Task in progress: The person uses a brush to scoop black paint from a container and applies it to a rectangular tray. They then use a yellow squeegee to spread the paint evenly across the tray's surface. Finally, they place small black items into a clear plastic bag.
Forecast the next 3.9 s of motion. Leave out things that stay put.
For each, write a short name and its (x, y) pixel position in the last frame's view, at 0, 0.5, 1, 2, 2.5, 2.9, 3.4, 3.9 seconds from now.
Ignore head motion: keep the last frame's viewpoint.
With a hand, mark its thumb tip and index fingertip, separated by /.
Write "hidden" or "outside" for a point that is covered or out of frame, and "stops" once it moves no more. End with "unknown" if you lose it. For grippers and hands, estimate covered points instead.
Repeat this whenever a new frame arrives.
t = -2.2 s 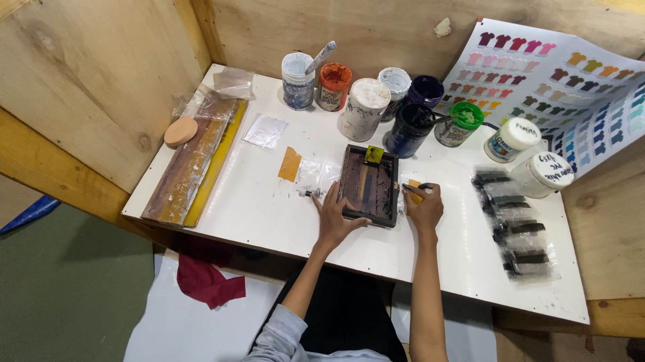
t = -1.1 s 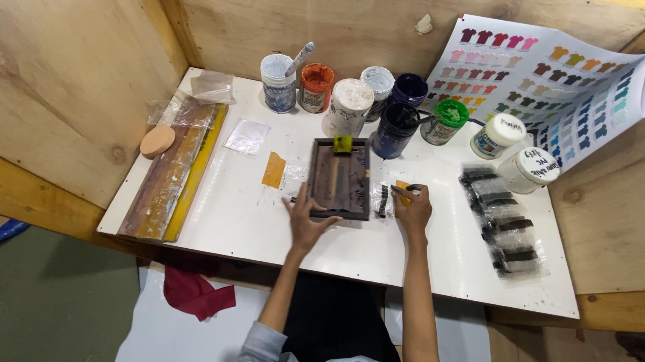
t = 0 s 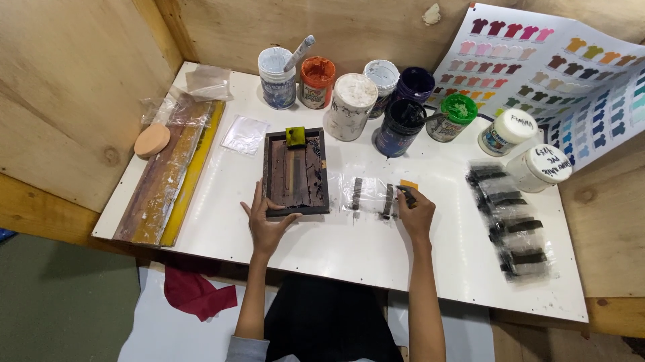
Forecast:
black wooden screen-printing frame (rectangular tray): (296, 172) (295, 171) (294, 170) (332, 189) stops
small yellow squeegee: (295, 137) (295, 137) (295, 137) (295, 137) (295, 137) (295, 137) (338, 155) (337, 159)
left hand: (300, 212)/(282, 211) (300, 212)/(282, 211) (301, 212)/(282, 210) (334, 227)/(314, 219) (334, 229)/(315, 221) (335, 230)/(315, 221) (341, 227)/(307, 186) (340, 228)/(307, 185)
right hand: (399, 192)/(400, 189) (403, 192)/(408, 176) (404, 194)/(406, 181) (411, 192)/(416, 185) (410, 194)/(414, 190) (402, 191)/(404, 187) (347, 160)/(347, 146) (343, 164)/(343, 155)

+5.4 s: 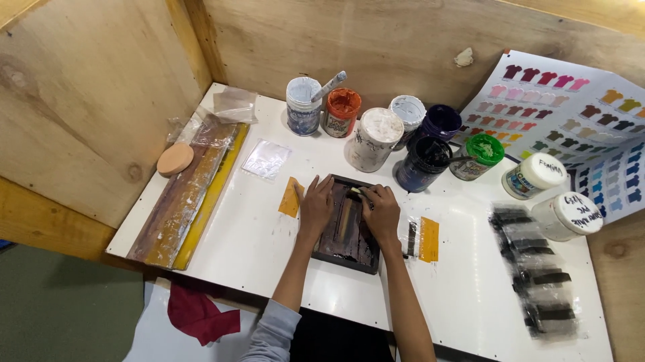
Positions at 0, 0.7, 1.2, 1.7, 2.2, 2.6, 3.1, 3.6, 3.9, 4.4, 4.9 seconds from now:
small yellow squeegee: (357, 192) (355, 191) (353, 194) (352, 201) (349, 211) (348, 223) (347, 233) (348, 232) (347, 231) (350, 236) (346, 246)
right hand: (363, 195)/(363, 193) (359, 194)/(360, 189) (362, 200)/(357, 195) (364, 207)/(357, 200) (360, 218)/(356, 215) (360, 231)/(353, 226) (356, 240)/(351, 234) (356, 235)/(353, 230) (354, 235)/(352, 231) (356, 240)/(357, 239) (354, 248)/(353, 245)

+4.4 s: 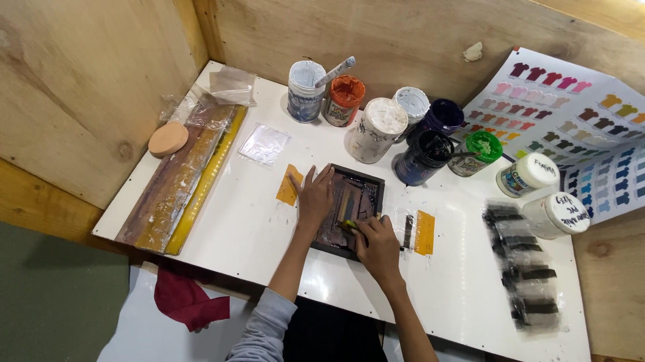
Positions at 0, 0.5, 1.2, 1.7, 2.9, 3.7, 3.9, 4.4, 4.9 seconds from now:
small yellow squeegee: (350, 226) (345, 237) (343, 238) (346, 224) (350, 204) (353, 193) (353, 190) (355, 185) (357, 182)
right hand: (355, 231)/(356, 229) (352, 238)/(351, 236) (350, 241)/(350, 230) (352, 225)/(353, 219) (353, 203)/(357, 201) (354, 194)/(359, 189) (356, 190)/(360, 186) (360, 186)/(361, 181) (363, 182)/(364, 179)

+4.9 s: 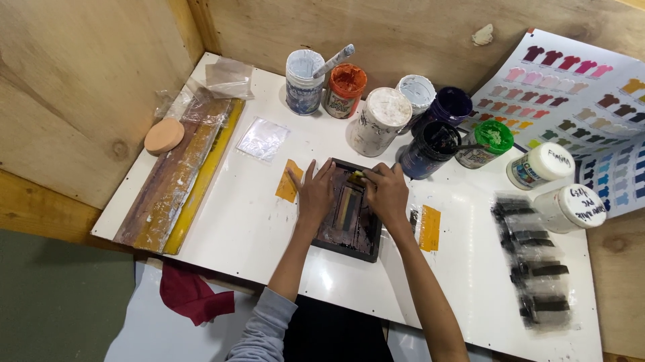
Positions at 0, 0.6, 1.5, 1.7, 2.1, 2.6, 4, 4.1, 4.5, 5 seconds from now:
small yellow squeegee: (358, 178) (341, 185) (343, 179) (344, 178) (342, 184) (343, 198) (341, 233) (341, 235) (342, 244) (339, 252)
left hand: (329, 181)/(335, 164) (329, 182)/(335, 165) (317, 173)/(326, 146) (330, 185)/(322, 147) (328, 185)/(334, 164) stops
right hand: (364, 177)/(365, 174) (358, 181)/(360, 179) (358, 177)/(360, 172) (359, 179)/(360, 173) (360, 183)/(357, 180) (358, 198)/(355, 193) (354, 230)/(347, 222) (355, 232)/(347, 223) (354, 240)/(346, 230) (354, 244)/(345, 235)

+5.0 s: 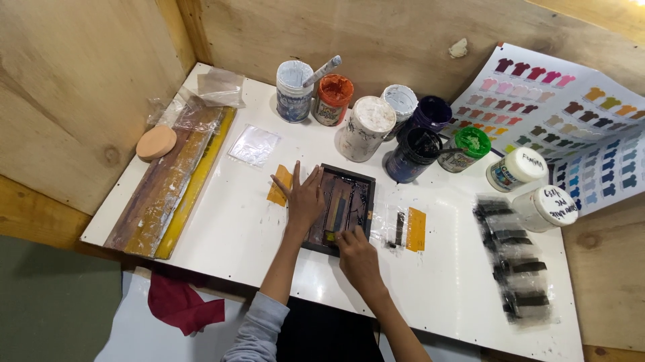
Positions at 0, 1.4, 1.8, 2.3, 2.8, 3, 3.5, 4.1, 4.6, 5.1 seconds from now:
black wooden screen-printing frame (rectangular tray): (338, 211) (337, 214) (337, 214) (336, 213) (334, 213) (333, 211) (313, 199) (280, 189) (281, 192) (287, 197)
small yellow squeegee: (332, 236) (355, 170) stops
left hand: (318, 190)/(323, 170) (320, 187)/(322, 169) (320, 188)/(319, 169) (316, 186)/(311, 165) (314, 187)/(310, 166) (313, 186)/(308, 165) (288, 180)/(280, 161) (250, 175)/(234, 160) (250, 178)/(237, 159) (262, 178)/(252, 157)
right hand: (344, 245)/(336, 237) (363, 177)/(370, 161) (395, 185)/(397, 179) (411, 213)/(423, 206) (409, 212)/(425, 203) (407, 211)/(423, 202) (408, 212)/(419, 205) (410, 212)/(417, 209) (415, 208)/(414, 207) (422, 199)/(418, 200)

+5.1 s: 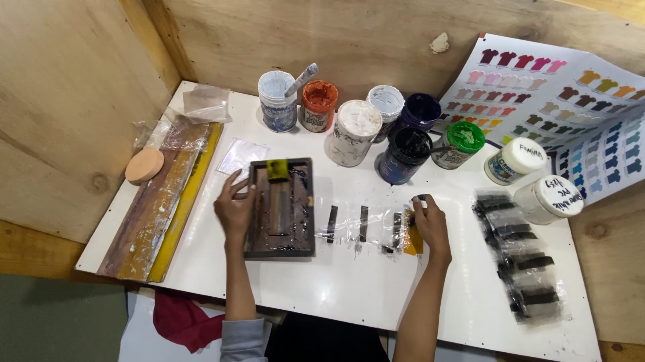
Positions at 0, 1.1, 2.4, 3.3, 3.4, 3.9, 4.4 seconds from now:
black wooden screen-printing frame (rectangular tray): (280, 208) (302, 218) stops
small yellow squeegee: (277, 170) (277, 170) (277, 170) (309, 195) (311, 194) (305, 197) (299, 203)
left hand: (252, 191)/(241, 171) (280, 193)/(278, 175) (297, 239)/(275, 218) (330, 263)/(277, 225) stops
right hand: (418, 199)/(415, 200) (421, 198)/(418, 201) (362, 191)/(362, 185) (322, 182)/(328, 175) (326, 182)/(332, 175) (325, 189)/(326, 183) (322, 188)/(319, 186)

